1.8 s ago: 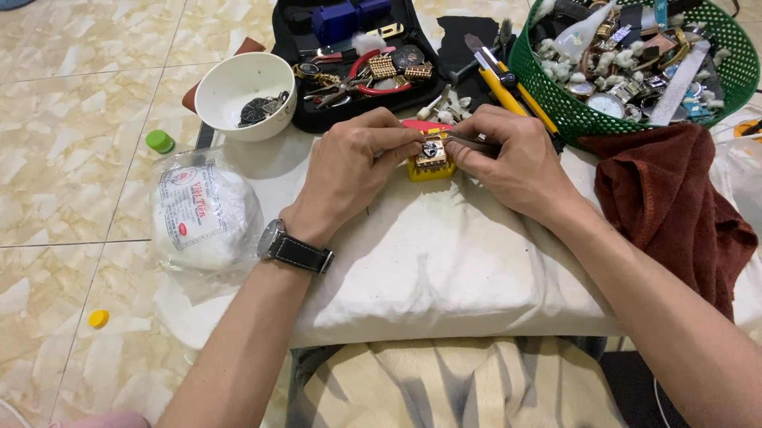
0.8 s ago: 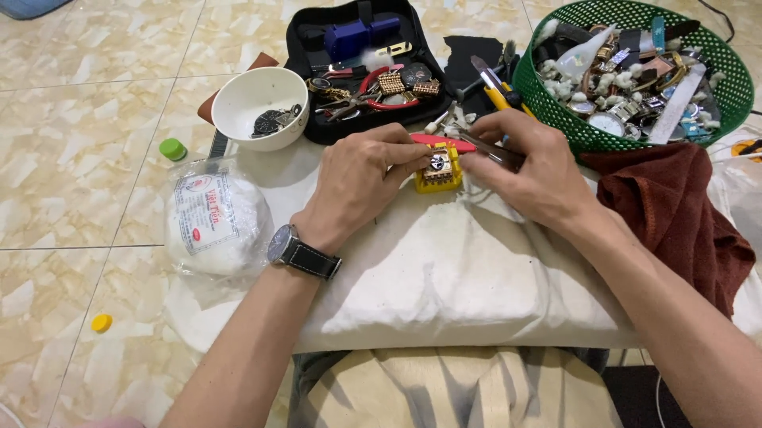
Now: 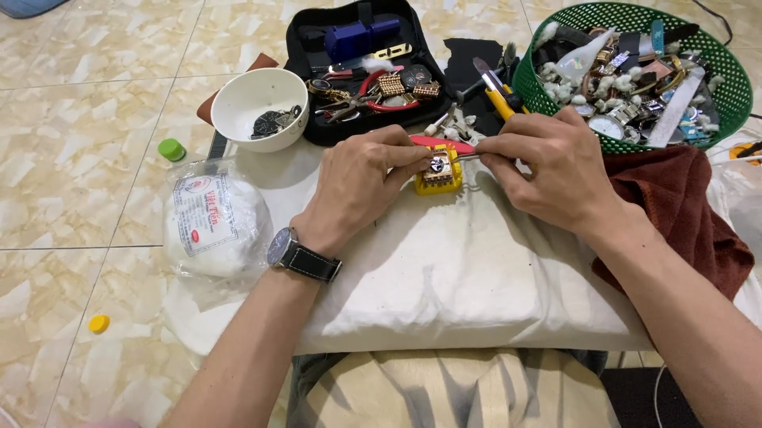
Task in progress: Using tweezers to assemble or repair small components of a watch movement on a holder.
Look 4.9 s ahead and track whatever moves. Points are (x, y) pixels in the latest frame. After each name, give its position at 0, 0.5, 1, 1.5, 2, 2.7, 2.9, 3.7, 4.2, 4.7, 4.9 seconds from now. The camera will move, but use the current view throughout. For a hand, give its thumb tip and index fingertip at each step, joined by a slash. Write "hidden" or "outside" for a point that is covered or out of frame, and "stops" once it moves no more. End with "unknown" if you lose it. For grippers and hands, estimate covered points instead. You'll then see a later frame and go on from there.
right hand: (488, 150)/(480, 148) (484, 145)/(471, 148) (491, 142)/(478, 156) (490, 144)/(478, 153) (485, 144)/(473, 151) (494, 132)/(489, 140) (483, 140)/(477, 144) (480, 143)/(468, 148) (482, 147)/(472, 145) (483, 142)/(471, 151) (477, 142)/(473, 153)

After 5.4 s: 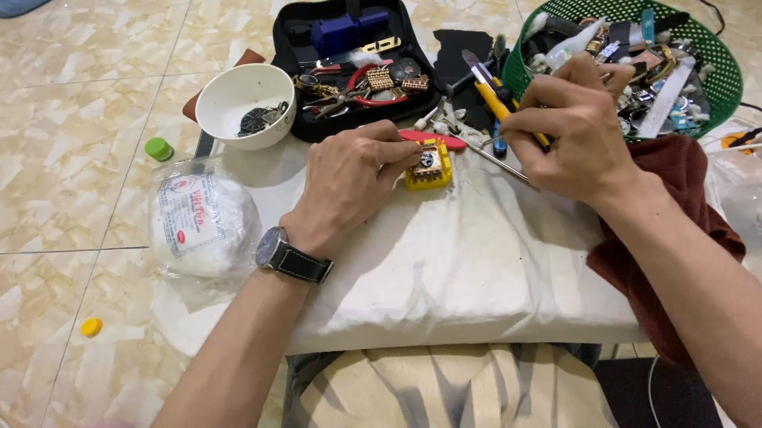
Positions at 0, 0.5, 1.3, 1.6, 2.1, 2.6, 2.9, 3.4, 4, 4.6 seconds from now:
straight steel tweezers: (498, 164) (495, 161) (492, 157) (492, 158) (490, 156) (488, 155) (481, 157) (476, 158) (477, 160) (477, 153)
curved steel tweezers: (495, 138) (482, 151) (397, 159) stops
left hand: (414, 155)/(419, 151) (414, 155)/(418, 149) (423, 166)/(420, 143) (426, 170)/(424, 146) (430, 169)/(422, 147) (429, 167)/(421, 148) (436, 176)/(425, 140) (434, 183)/(420, 143) (435, 183)/(419, 143) (409, 159)/(416, 143)
right hand: (515, 124)/(502, 129) (495, 141)/(490, 142) (472, 155)/(466, 145) (472, 157)/(467, 148) (472, 159)/(468, 146) (473, 157)/(467, 145) (464, 164)/(460, 151) (462, 167)/(457, 152) (462, 167)/(457, 154) (464, 159)/(459, 145)

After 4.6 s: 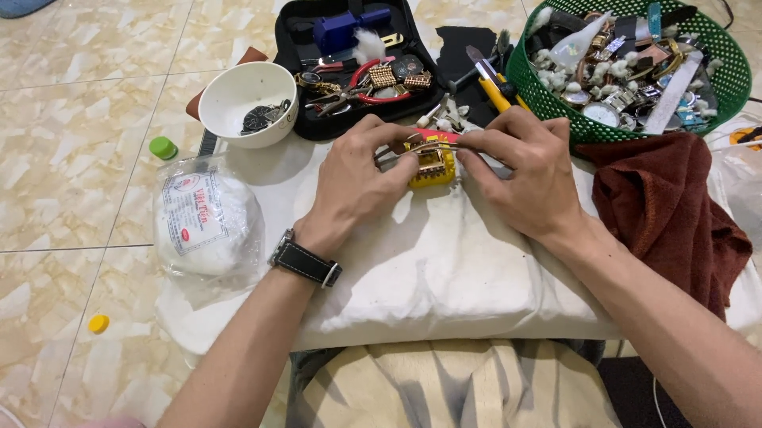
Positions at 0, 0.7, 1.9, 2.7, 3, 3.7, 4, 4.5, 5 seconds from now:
curved steel tweezers: (395, 153) (394, 153) (338, 130) (328, 142) (336, 143) (309, 170) stops
rose-gold square watch case: (430, 163) (433, 161) (361, 154) (366, 166) (366, 166) hidden hidden hidden hidden
left hand: (408, 157)/(416, 141) (418, 157)/(413, 153) (364, 172)/(343, 152) (333, 157)/(325, 145) (343, 149)/(332, 134) (431, 167)/(419, 151) (431, 159)/(423, 143) (430, 153)/(424, 135) (432, 153)/(428, 134)

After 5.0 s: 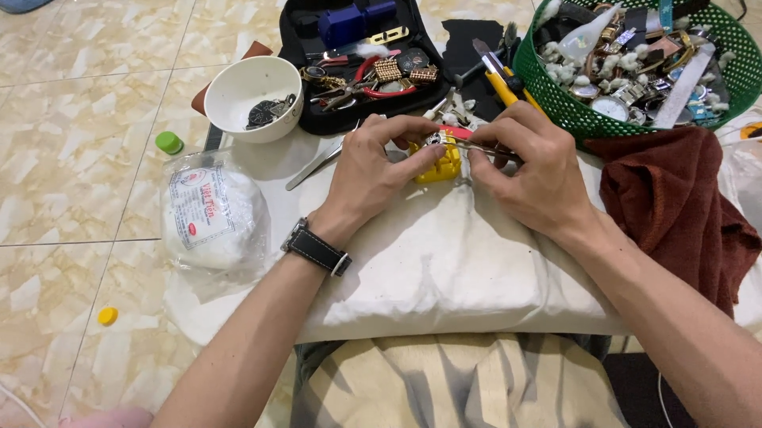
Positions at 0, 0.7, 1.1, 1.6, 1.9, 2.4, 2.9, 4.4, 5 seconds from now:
right hand: (475, 147)/(473, 134) (475, 150)/(474, 135) (476, 150)/(473, 137) (480, 150)/(478, 136) (480, 150)/(475, 138) (480, 155)/(474, 148) (483, 154)/(472, 146) (478, 157)/(470, 149) (478, 159)/(471, 155)

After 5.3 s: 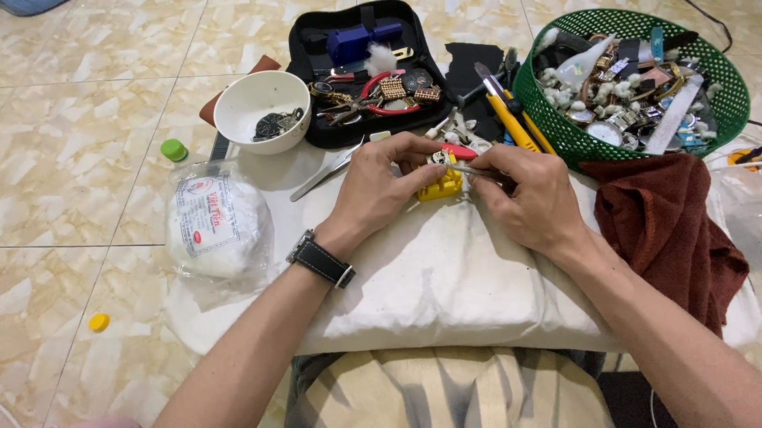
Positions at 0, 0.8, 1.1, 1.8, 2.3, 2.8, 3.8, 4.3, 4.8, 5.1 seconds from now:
straight steel tweezers: (481, 172) (484, 170) (484, 170) (482, 169) (481, 166) (486, 158) stops
right hand: (480, 176)/(472, 168) (477, 174)/(474, 174) (478, 175)/(475, 176) (479, 174)/(474, 172) (478, 172)/(470, 170) (482, 161)/(476, 157) (481, 156)/(468, 151) (479, 156)/(471, 149) (476, 158)/(470, 150) (471, 157)/(469, 149)

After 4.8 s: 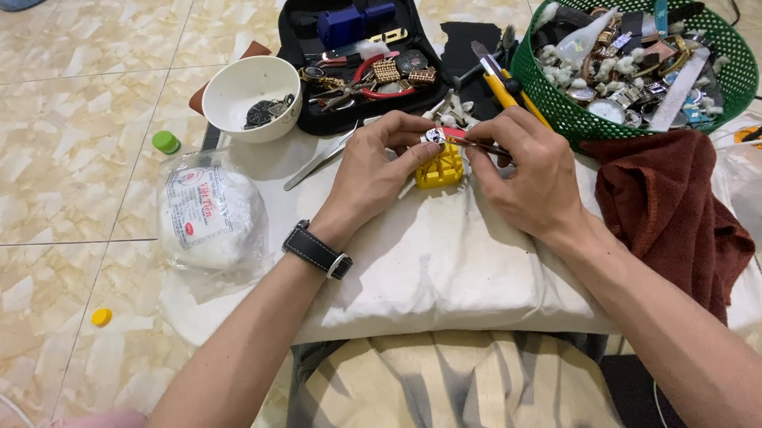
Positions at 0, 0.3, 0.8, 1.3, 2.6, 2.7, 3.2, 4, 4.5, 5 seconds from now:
straight steel tweezers: (482, 146) (481, 146) (482, 145) (481, 145) (481, 124) (480, 124) (484, 127) (483, 149) stops
left hand: (438, 145)/(434, 127) (438, 145)/(433, 127) (438, 143)/(428, 127) (441, 147)/(428, 130) (429, 133)/(419, 116) (430, 133)/(420, 116) (430, 133)/(420, 116) (429, 137)/(417, 119) (436, 148)/(434, 126) (441, 148)/(435, 127)
right hand: (473, 143)/(466, 136) (467, 143)/(466, 135) (471, 140)/(469, 134) (471, 141)/(467, 134) (484, 121)/(481, 120) (483, 121)/(482, 122) (486, 123)/(481, 125) (472, 146)/(471, 142) stops

